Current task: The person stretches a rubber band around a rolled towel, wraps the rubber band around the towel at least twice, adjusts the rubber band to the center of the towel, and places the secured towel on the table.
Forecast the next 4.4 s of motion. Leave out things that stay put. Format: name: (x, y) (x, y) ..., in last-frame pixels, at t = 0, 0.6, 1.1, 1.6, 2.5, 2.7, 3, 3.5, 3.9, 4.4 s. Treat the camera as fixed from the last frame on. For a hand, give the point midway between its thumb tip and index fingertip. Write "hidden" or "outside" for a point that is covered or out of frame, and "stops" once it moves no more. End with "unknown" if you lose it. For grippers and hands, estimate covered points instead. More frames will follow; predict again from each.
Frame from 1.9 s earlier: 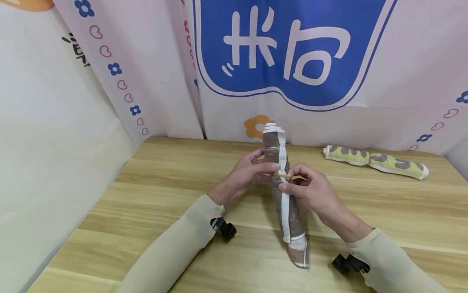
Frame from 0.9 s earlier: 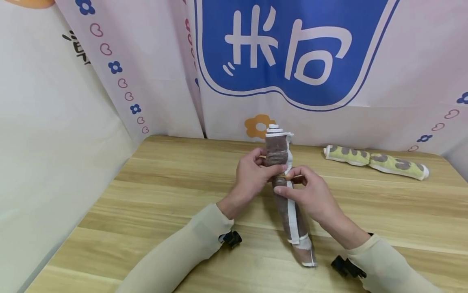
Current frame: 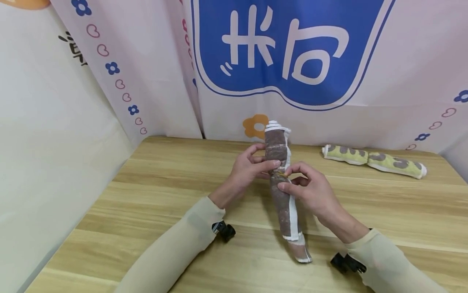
thin yellow rubber band: (282, 174) (277, 180) (281, 179) (278, 185) (282, 174) (282, 171) (282, 170) (277, 165) (277, 169) (277, 169)
right hand: (275, 180) (275, 186) (273, 185) (278, 191) (282, 175) (285, 175) (285, 177) (272, 174) (271, 177) (272, 178)

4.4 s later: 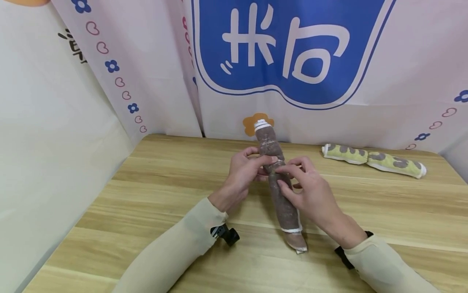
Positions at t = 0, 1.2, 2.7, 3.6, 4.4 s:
brown rolled towel with white trim: (280, 185) (266, 165) (284, 166) (289, 165) (282, 172)
thin yellow rubber band: (276, 168) (265, 157) (279, 160) (286, 162) (287, 173)
left hand: (265, 156) (257, 143) (260, 145) (249, 139) (254, 165)
right hand: (272, 177) (276, 187) (282, 171) (289, 169) (291, 177)

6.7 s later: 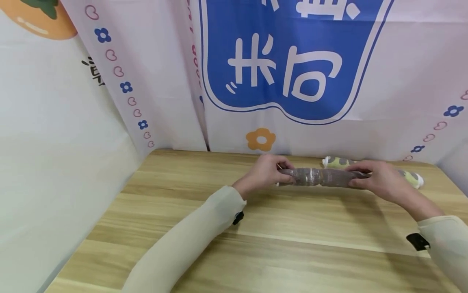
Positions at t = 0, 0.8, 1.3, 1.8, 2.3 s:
brown rolled towel with white trim: (322, 177) (354, 181) (366, 183) (372, 186) hidden
thin yellow rubber band: (320, 177) (352, 181) (362, 183) (368, 186) hidden
left hand: (287, 176) (316, 180) (325, 181) (330, 182) unknown
right hand: (339, 176) (371, 180) (381, 182) (389, 183) unknown

